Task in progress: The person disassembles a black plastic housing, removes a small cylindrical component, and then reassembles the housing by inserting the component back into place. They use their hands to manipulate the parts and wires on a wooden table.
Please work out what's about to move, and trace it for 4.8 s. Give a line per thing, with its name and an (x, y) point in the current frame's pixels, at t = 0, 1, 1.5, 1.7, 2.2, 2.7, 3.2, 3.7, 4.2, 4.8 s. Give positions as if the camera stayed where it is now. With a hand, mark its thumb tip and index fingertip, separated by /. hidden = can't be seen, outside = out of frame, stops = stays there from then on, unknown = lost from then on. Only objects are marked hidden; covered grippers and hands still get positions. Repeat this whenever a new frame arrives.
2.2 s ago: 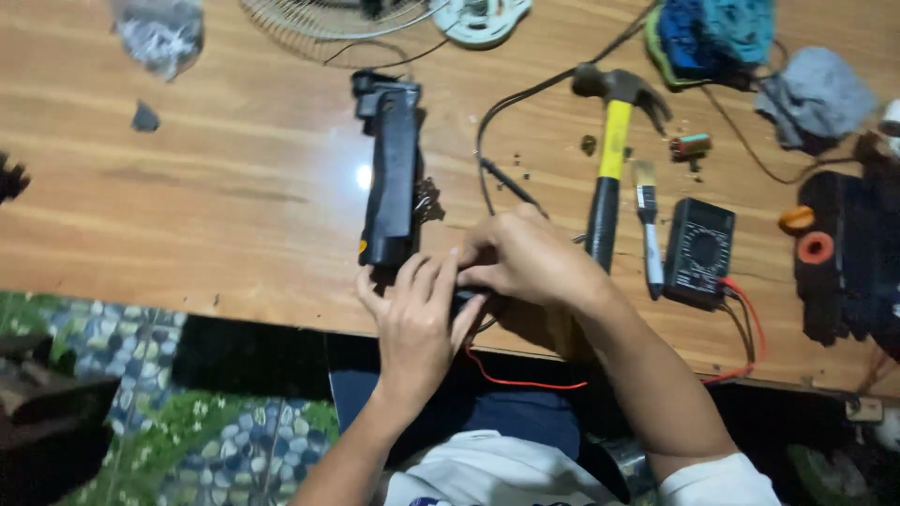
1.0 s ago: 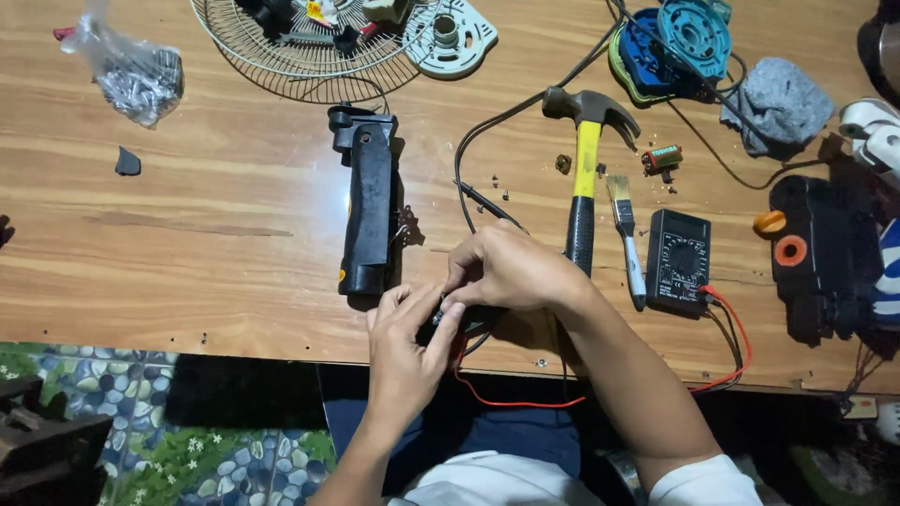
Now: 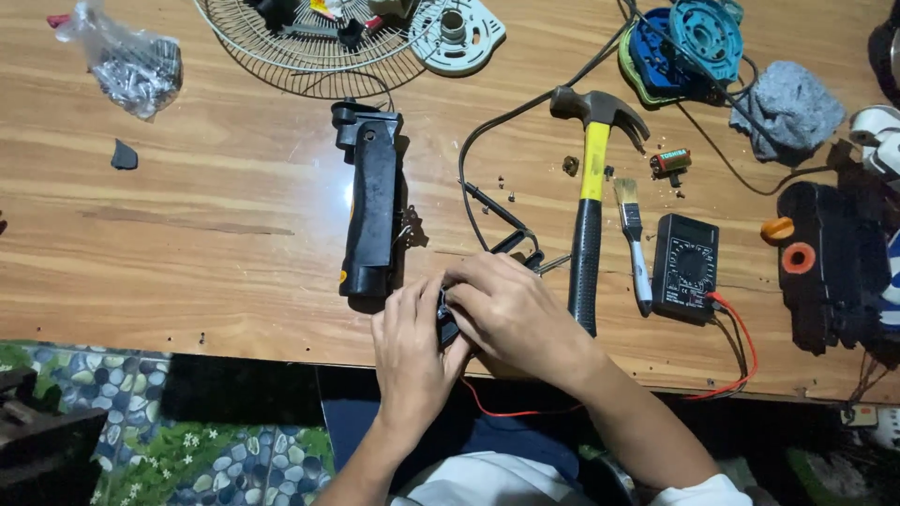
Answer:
black plastic forked housing: (464, 306) (471, 288) stops
small black and silver cylindrical component: (443, 304) (549, 194) (553, 194) (552, 193) (555, 201) (555, 201) (561, 188) stops
left hand: (472, 332)/(441, 273) (478, 316)/(432, 286) stops
right hand: (454, 309)/(457, 298) (568, 205)/(547, 184) (569, 202)/(546, 188) (570, 201)/(550, 188) (569, 209)/(554, 193) (570, 206)/(554, 198) (578, 191)/(557, 190) (579, 185)/(561, 188) (577, 192)/(561, 186) (579, 196)/(569, 175)

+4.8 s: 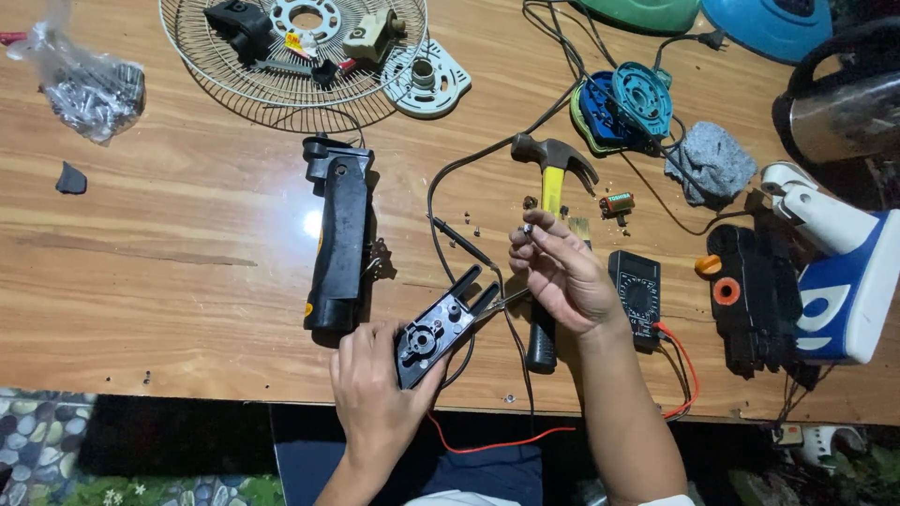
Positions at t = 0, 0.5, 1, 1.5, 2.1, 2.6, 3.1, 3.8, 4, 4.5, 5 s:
small black and silver cylindrical component: (527, 229) (529, 230) (539, 233) hidden hidden (537, 230) (533, 231) (533, 242) (533, 244) (467, 358) (443, 381)
left hand: (438, 360)/(399, 324) (440, 361)/(399, 327) (441, 361)/(400, 324) (441, 360)/(404, 324) (442, 361)/(404, 324) (440, 362)/(404, 325) (442, 361)/(405, 327) (441, 434)/(380, 398) (433, 440)/(418, 435) (433, 412)/(425, 399) (431, 386)/(434, 397)
right hand: (540, 236)/(530, 217) (544, 235)/(526, 223) (532, 236)/(531, 222) (549, 222)/(551, 186) (537, 222)/(534, 211) (555, 230)/(546, 234) (551, 232)/(535, 220) (531, 250)/(532, 233) (537, 251)/(536, 238) (480, 375)/(471, 356) (456, 398)/(434, 376)

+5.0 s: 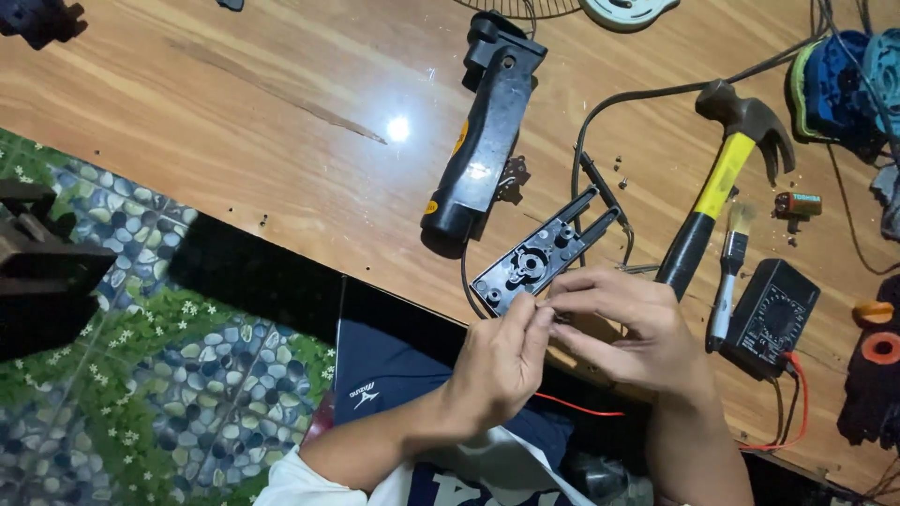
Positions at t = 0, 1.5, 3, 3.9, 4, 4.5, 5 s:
small black and silver cylindrical component: (553, 315) (547, 292) (550, 291) (552, 296) stops
small dark round cap: hidden (526, 292) (537, 292) (535, 297) (536, 299) stops
left hand: (544, 314)/(540, 326) (512, 297)/(531, 312) (529, 312)/(544, 305) (527, 307)/(531, 299) (527, 306)/(527, 290) (525, 306)/(536, 291) (527, 308)/(541, 299)
right hand: (558, 336)/(549, 307) (563, 302)/(544, 275) (563, 296)/(550, 276) (553, 312)/(538, 286) (552, 316)/(540, 286) (550, 318)/(535, 295) (556, 313)/(543, 292)

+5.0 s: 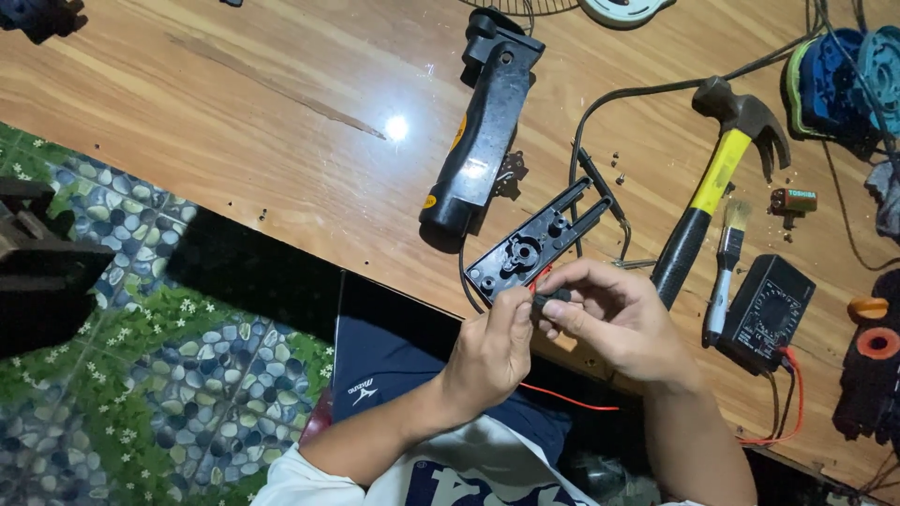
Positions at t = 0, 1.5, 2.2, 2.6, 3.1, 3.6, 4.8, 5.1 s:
small black and silver cylindrical component: (557, 297) (520, 332) hidden hidden (526, 315) (538, 315) (531, 299) (533, 299)
small dark round cap: (539, 301) hidden (509, 302) (509, 305) (522, 317) (532, 321) (523, 300) (526, 301)
left hand: (530, 304)/(543, 294) (537, 284)/(562, 337) (491, 268)/(542, 277) (492, 273)/(534, 292) (511, 276)/(556, 296) (521, 282)/(538, 367) (503, 273)/(525, 334) (511, 280)/(525, 341)
right hand: (558, 309)/(546, 287) (530, 345)/(527, 334) (548, 308)/(537, 303) (541, 319)/(537, 315) (536, 319)/(522, 300) (551, 308)/(542, 304) (542, 314)/(538, 291) (544, 314)/(542, 290)

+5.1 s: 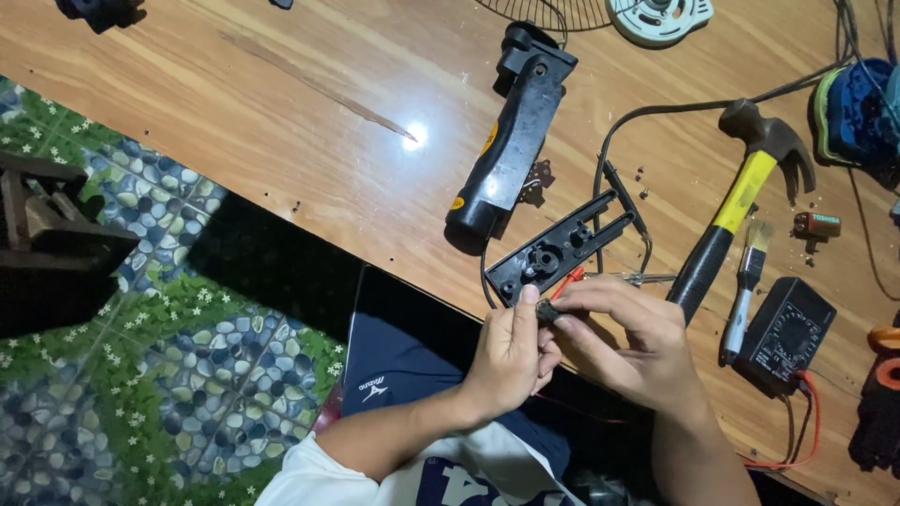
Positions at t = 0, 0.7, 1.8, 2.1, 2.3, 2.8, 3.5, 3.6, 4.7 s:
small black and silver cylindrical component: (551, 312) (551, 321) (558, 300) (557, 303) (578, 290) (585, 271) (604, 269) (605, 268) (621, 254)
small dark round cap: (544, 313) (543, 322) (550, 301) (544, 304) (529, 285) (528, 267) (529, 270) (527, 270) (524, 277)
left hand: (530, 292)/(541, 353) (535, 305)/(541, 324) (540, 281)/(569, 305) (531, 268)/(566, 307) (509, 244)/(536, 301) (503, 226)/(531, 287) (505, 231)/(532, 290) (503, 232)/(530, 290) (503, 243)/(529, 298)
right hand: (561, 327)/(561, 304) (558, 336)/(563, 316) (561, 314)/(562, 287) (562, 319)/(565, 296) (579, 310)/(583, 285) (589, 293)/(595, 266) (617, 282)/(608, 254) (618, 278)/(606, 251) (633, 267)/(620, 245)

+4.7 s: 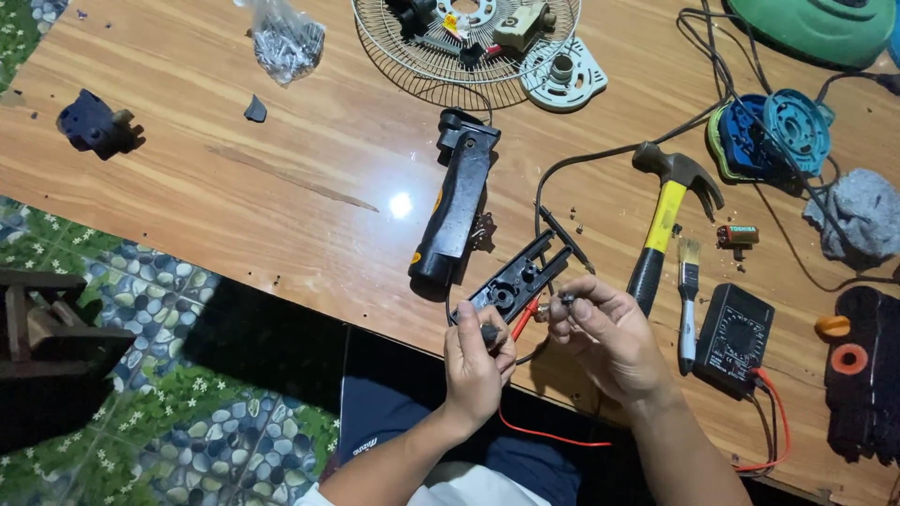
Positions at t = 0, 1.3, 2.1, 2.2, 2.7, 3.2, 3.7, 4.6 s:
small black and silver cylindrical component: (567, 298) (566, 295) (521, 336) (509, 336) stops
small dark round cap: (488, 333) (486, 333) (507, 337) stops
left hand: (463, 307)/(497, 352) (463, 306)/(496, 351) (484, 296)/(519, 344) (490, 299)/(528, 347) (493, 302)/(533, 345) (492, 302)/(539, 345) (499, 301)/(531, 353) (497, 293)/(507, 354)
right hand: (578, 307)/(564, 291) (577, 305)/(568, 289) (523, 346)/(525, 327) (516, 343)/(514, 330) (519, 342)/(514, 332) (517, 342)/(512, 336) (520, 341)/(513, 333) (522, 335)/(512, 331)

